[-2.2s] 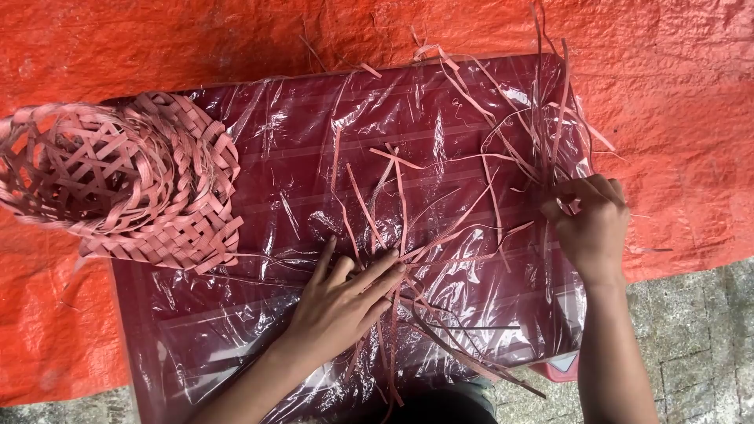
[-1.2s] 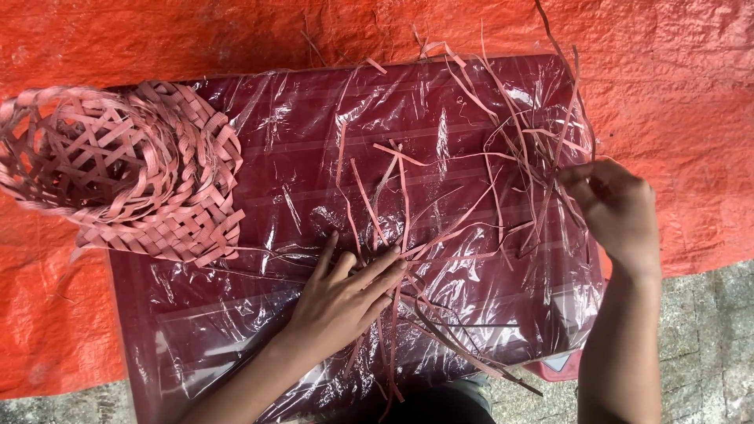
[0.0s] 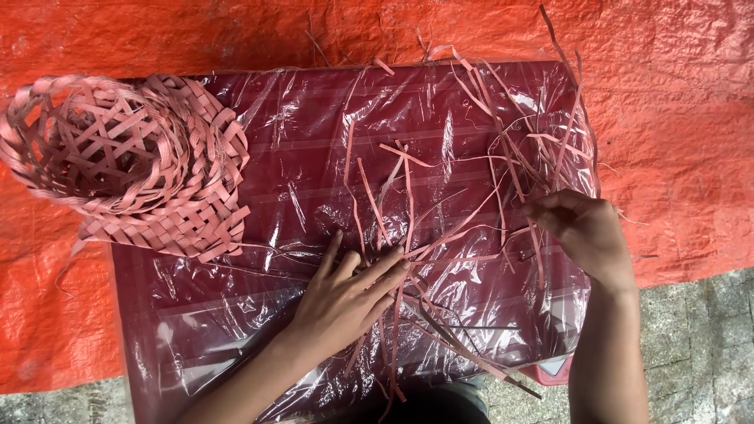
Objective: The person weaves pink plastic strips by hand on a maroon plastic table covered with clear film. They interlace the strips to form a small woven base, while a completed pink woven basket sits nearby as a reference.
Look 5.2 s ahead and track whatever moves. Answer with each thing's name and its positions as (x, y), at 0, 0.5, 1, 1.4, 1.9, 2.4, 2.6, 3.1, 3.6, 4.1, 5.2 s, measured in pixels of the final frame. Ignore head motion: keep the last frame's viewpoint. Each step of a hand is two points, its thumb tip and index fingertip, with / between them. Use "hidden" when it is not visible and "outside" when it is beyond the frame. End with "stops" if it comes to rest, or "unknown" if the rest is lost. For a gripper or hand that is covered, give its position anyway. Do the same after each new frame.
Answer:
single pink plastic strip: (515, 179) (503, 185) (469, 263) (445, 275) (460, 253) (514, 256) (480, 274) (438, 273) (416, 279) (406, 284) (405, 283)
right hand: (530, 216)/(527, 212) (566, 261)/(550, 247) (547, 269)/(538, 258) (505, 267)/(512, 279) (512, 239)/(523, 245) (590, 232)/(584, 239) (542, 268)/(528, 266) (469, 267)/(463, 271) (431, 269)/(434, 280) (429, 274)/(431, 292) (425, 284)/(423, 278)

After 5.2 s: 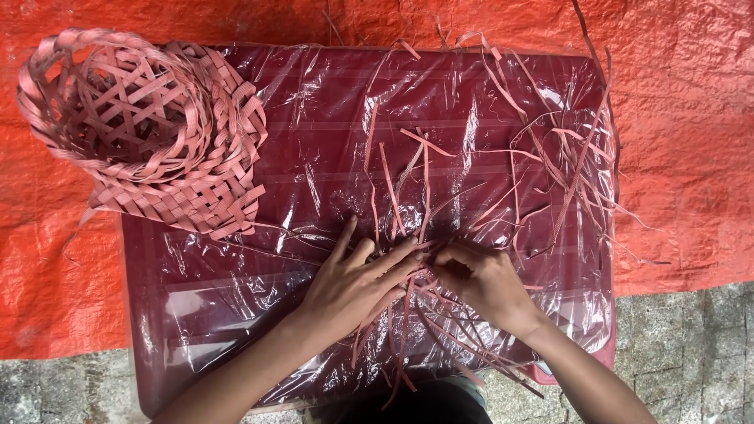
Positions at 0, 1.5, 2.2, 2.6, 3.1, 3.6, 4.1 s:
left hand: (398, 290)/(420, 259) (387, 283)/(418, 260) (396, 286)/(417, 261) (398, 285)/(417, 262) (403, 298)/(419, 258) (411, 357)/(428, 253) (407, 302)/(426, 258)
right hand: (436, 275)/(434, 269) (446, 277)/(437, 271) (443, 271)/(442, 266) (447, 275)/(449, 274) (450, 266)/(432, 262) (462, 253)/(427, 247) (448, 265)/(429, 260)

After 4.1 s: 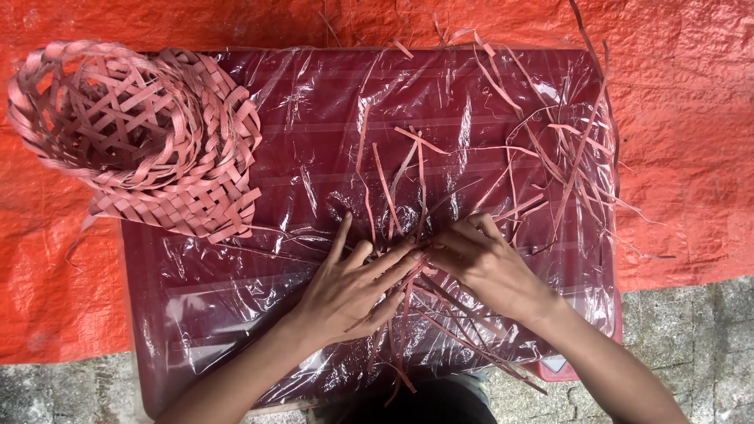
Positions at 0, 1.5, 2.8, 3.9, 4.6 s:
left hand: (405, 300)/(423, 256) (403, 291)/(417, 258) (400, 377)/(423, 260) (394, 292)/(419, 260) (404, 293)/(415, 264)
right hand: (446, 262)/(426, 258) (462, 278)/(413, 273) (457, 280)/(419, 274) (459, 283)/(416, 279) (451, 284)/(416, 276)

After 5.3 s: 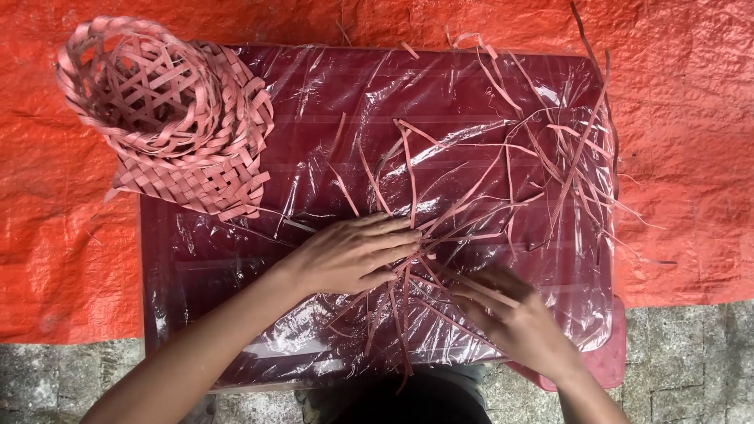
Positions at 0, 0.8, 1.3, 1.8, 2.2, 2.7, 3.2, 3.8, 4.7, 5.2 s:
left hand: (399, 279)/(420, 244) (395, 279)/(418, 246) (394, 281)/(420, 241) (343, 240)/(395, 248) (352, 238)/(402, 233) (366, 241)/(386, 221) (356, 260)/(377, 229) (358, 263)/(382, 228) (371, 264)/(404, 221) (362, 256)/(393, 217)
right hand: (466, 304)/(453, 287) (416, 291)/(419, 274) (426, 285)/(414, 261) (426, 284)/(413, 255) (424, 283)/(413, 252) (421, 281)/(412, 255) (422, 283)/(411, 256) (424, 285)/(411, 262) (412, 289)/(412, 261) (406, 293)/(407, 261)

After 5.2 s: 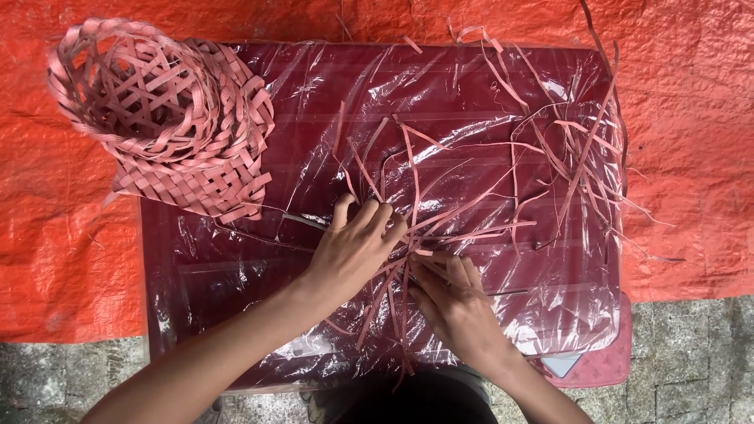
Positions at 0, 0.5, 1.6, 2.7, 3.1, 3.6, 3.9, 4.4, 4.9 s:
left hand: (367, 256)/(398, 216) (367, 261)/(395, 217) (371, 240)/(409, 233) (371, 240)/(413, 239) (397, 264)/(413, 234) (390, 259)/(413, 236) (394, 264)/(413, 233) (325, 231)/(393, 239) (332, 241)/(392, 235)

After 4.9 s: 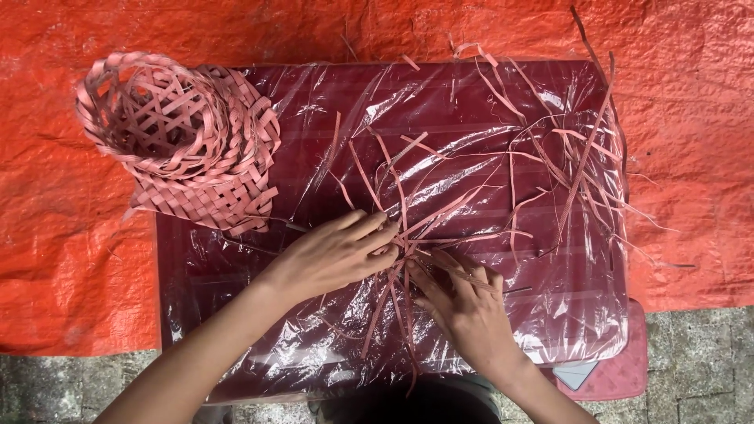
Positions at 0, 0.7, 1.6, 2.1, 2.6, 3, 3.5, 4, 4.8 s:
left hand: (336, 251)/(393, 244) (346, 270)/(395, 255) (350, 259)/(397, 243) (354, 252)/(384, 221) (350, 267)/(376, 243) (344, 268)/(377, 245) (363, 265)/(379, 247) (361, 265)/(369, 244) (362, 259)/(362, 225)
right hand: (421, 304)/(413, 272) (425, 292)/(415, 271) (419, 293)/(420, 272) (417, 292)/(409, 261) (417, 290)/(410, 262) (422, 286)/(409, 261) (417, 284)/(423, 276) (416, 287)/(422, 279) (418, 287)/(426, 282)

